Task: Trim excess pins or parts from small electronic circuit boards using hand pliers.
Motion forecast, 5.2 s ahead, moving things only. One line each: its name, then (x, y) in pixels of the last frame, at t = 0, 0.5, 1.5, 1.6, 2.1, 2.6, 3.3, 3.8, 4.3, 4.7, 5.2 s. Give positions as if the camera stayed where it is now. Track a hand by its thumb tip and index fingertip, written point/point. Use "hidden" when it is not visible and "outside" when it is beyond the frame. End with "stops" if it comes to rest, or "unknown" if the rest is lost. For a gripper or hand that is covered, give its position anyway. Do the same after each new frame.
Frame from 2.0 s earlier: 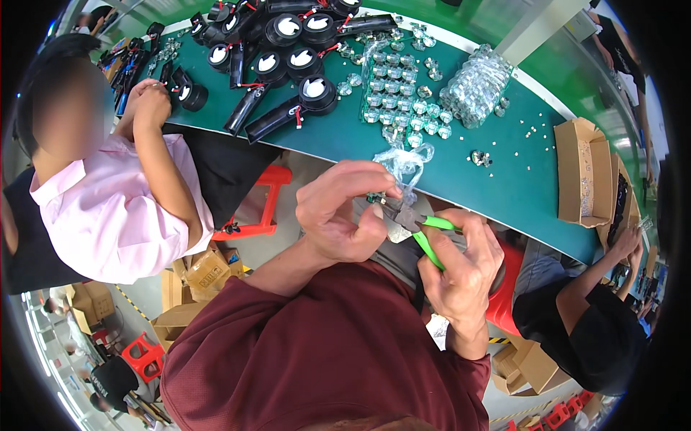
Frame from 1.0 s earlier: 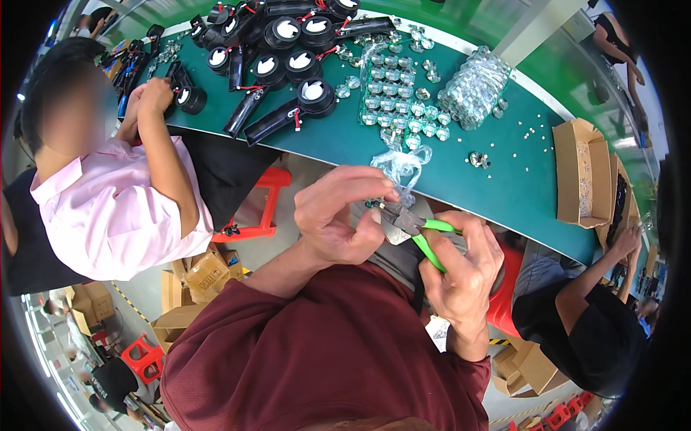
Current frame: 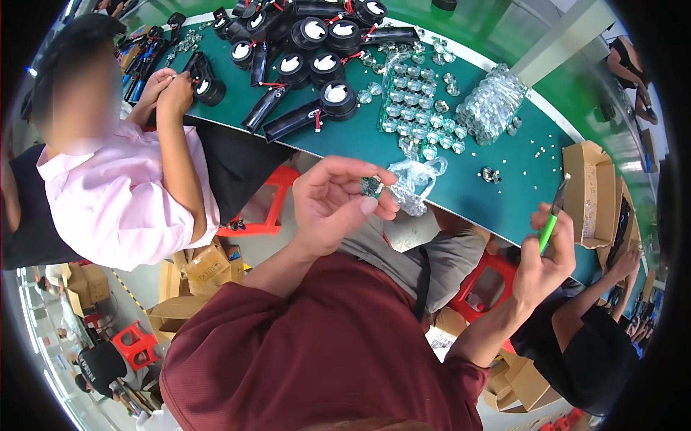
green-handled cutting pliers: (554, 213) (538, 188) (532, 189) (532, 193) (533, 196) (528, 183) (525, 181) (528, 183) (503, 196) (504, 205) (502, 203)
small round circuit board: (371, 186) (365, 173) hidden hidden hidden hidden hidden hidden hidden hidden hidden
small round circuit board: (487, 173) (487, 173) (487, 173) (487, 173) (487, 173) (487, 173) (483, 169) (480, 167) (484, 192) (483, 207) (480, 216)
left hand: (369, 202)/(371, 166) (361, 189)/(359, 162) (200, 27)/(197, 28) (200, 29)/(198, 29) (202, 35)/(195, 35) outside (482, 182)/(486, 173) (465, 176)/(473, 161) (471, 201)/(477, 183) (467, 213)/(478, 195) (472, 216)/(478, 205)
right hand: (533, 240)/(537, 218) (530, 209)/(532, 193) (528, 207)/(534, 193) (528, 210)/(534, 195) (529, 213)/(536, 199) (522, 200)/(531, 184) (518, 203)/(528, 186) (521, 205)/(530, 187) (484, 208)/(491, 194) (478, 221)/(483, 212) (482, 224)/(478, 214)

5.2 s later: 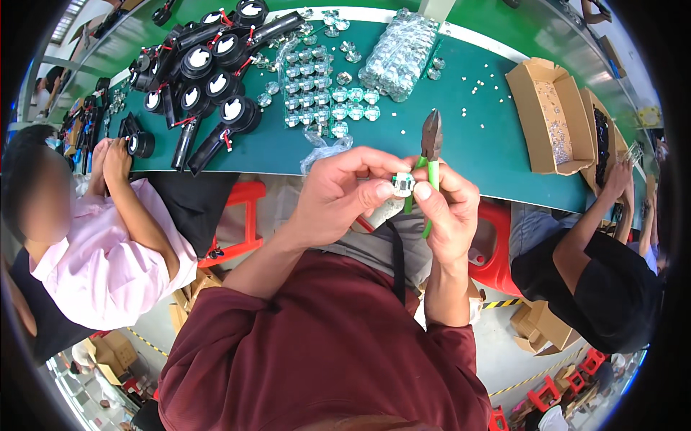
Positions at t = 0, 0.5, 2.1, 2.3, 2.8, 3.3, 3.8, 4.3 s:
green-handled cutting pliers: (431, 158) (436, 174) (392, 203) (386, 205) (389, 203) (391, 202) (390, 207) (380, 208)
small round circuit board: (403, 183) (396, 185) (316, 158) (333, 173) (341, 177) (341, 176) (339, 179) (333, 183)
left hand: (392, 186)/(400, 171) (388, 196)/(391, 173) (317, 172)/(309, 140) (326, 190)/(325, 154) (337, 200)/(334, 161) (340, 196)/(339, 157) (340, 194)/(341, 159) (326, 197)/(332, 166)
right hand: (412, 189)/(406, 180) (410, 193)/(415, 182) (400, 228)/(392, 208) (396, 231)/(388, 211) (402, 230)/(397, 207) (406, 225)/(404, 204) (390, 229)/(395, 213) (391, 228)/(394, 213)

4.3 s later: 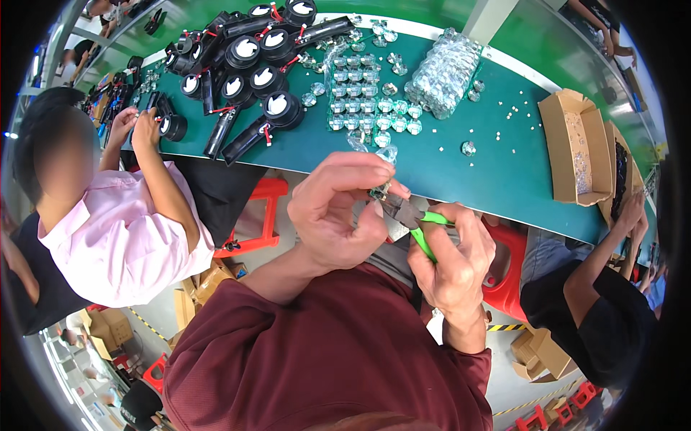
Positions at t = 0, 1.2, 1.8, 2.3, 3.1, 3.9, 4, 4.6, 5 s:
green-handled cutting pliers: (416, 220) (420, 218) (415, 222) (519, 186) (516, 137) (520, 149) (521, 150) (525, 142) (523, 176)
small round circuit board: (380, 191) (377, 191) (371, 195) (334, 166) (281, 134) hidden hidden hidden hidden
left hand: (369, 204)/(383, 174) (371, 198)/(383, 172) (366, 199)/(379, 177) (333, 184)/(334, 148) (277, 143)/(271, 117) (157, 75)/(153, 74) (158, 76)/(155, 75) (175, 11)/(177, 7) (423, 165)/(423, 148)
right hand: (423, 240)/(429, 226) (430, 240)/(431, 223) (427, 241)/(429, 223) (506, 206)/(509, 189) (514, 156)/(520, 146) (517, 168)/(522, 156) (518, 169)/(522, 157) (520, 163)/(524, 145) (514, 195)/(518, 172)

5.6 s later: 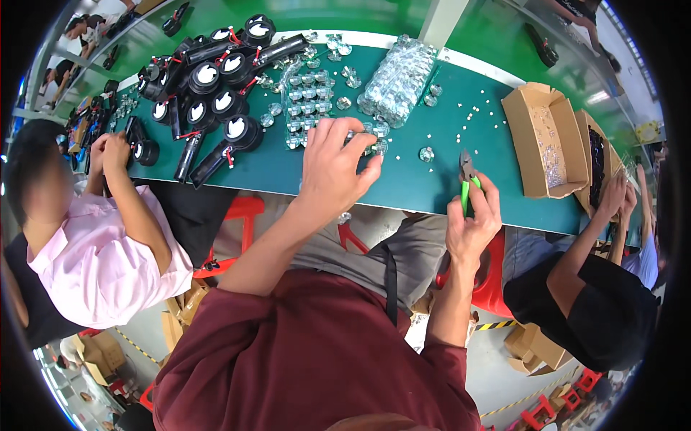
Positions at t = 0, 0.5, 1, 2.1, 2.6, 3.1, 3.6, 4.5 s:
green-handled cutting pliers: (469, 180) (456, 155) (473, 169) (432, 202) (406, 217) (412, 219) (417, 216) (398, 223)
small round circuit board: (426, 154) (426, 154) hidden (380, 190) (369, 185) (370, 188) (371, 187) (354, 190)
left hand: (370, 157)/(370, 140) (370, 161)/(371, 146) (431, 166)/(427, 150) (372, 191)/(377, 179) (361, 199)/(372, 165) (359, 203)/(376, 169) (372, 202)/(383, 162) (351, 204)/(364, 158)
right hand: (462, 199)/(468, 179) (452, 177)/(456, 158) (462, 184)/(467, 164) (413, 216)/(420, 198) (412, 238)/(413, 220) (419, 242)/(420, 224) (419, 241)/(422, 224) (404, 245)/(406, 229)

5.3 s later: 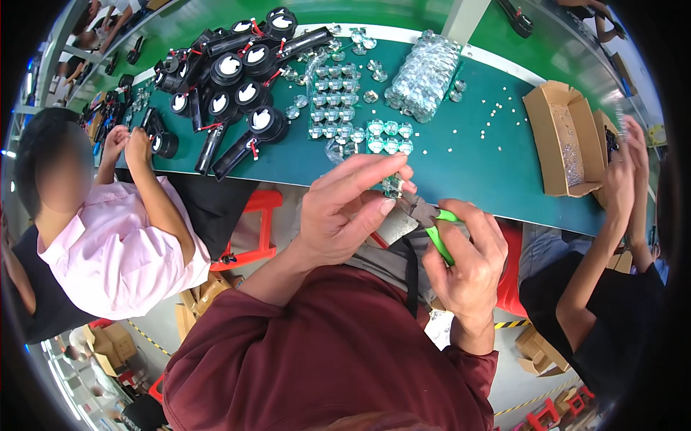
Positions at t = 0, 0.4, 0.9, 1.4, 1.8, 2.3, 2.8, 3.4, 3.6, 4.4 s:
green-handled cutting pliers: (432, 220) (431, 221) (428, 223) (425, 225) (424, 224) (422, 224) (480, 249) (505, 143) stops
small round circuit board: (393, 186) (393, 189) (390, 190) (389, 196) (387, 197) (382, 199) (356, 195) (334, 175) (345, 174) hidden
left hand: (386, 200)/(403, 157) (388, 203)/(401, 159) (386, 203)/(406, 163) (381, 206)/(403, 170) (382, 208)/(396, 173) (379, 203)/(392, 172) (348, 191)/(371, 163) (340, 190)/(344, 153) (348, 188)/(351, 154) (155, 71)/(150, 73)
right hand: (437, 244)/(440, 225) (438, 244)/(439, 225) (433, 246)/(437, 229) (431, 248)/(434, 231) (431, 247)/(432, 230) (429, 247)/(430, 229) (472, 247)/(480, 233) (500, 159)/(503, 150) (500, 157)/(505, 148) (503, 155)/(507, 145)

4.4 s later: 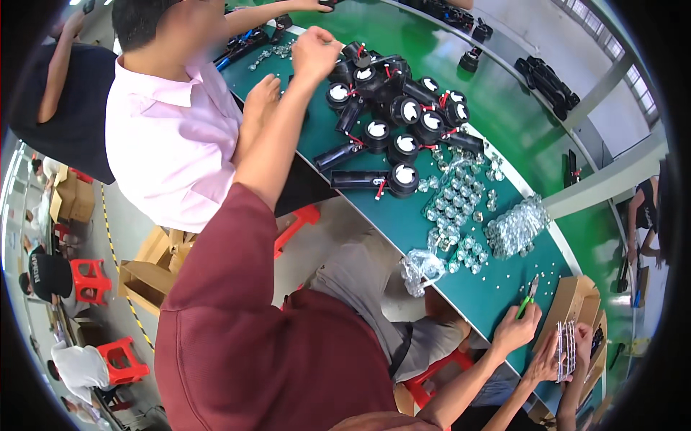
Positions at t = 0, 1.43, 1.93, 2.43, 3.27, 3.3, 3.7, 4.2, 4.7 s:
green-handled cutting pliers: (529, 298) (527, 299) (514, 297) (523, 299) (540, 296) (540, 296) (542, 286) (542, 295) (539, 286)
small panel of round circuit boards: (469, 254) (474, 255) (488, 284) (505, 287) (524, 266) (525, 267) (530, 281) (535, 297) (528, 282)
left hand: (337, 46)/(329, 43) (463, 266)/(476, 239) (478, 293)/(502, 264) (497, 286)/(499, 283) (527, 268)/(523, 267) (529, 270)/(525, 268) (534, 280)/(530, 278) (539, 285)/(532, 290) (532, 276)/(527, 272)
right hand: (522, 308)/(529, 303) (517, 309)/(527, 300) (499, 301)/(508, 291) (505, 298)/(508, 296) (531, 288)/(529, 289) (531, 289)/(530, 289) (529, 284)/(527, 287) (534, 298)/(532, 290) (525, 285)/(528, 283)

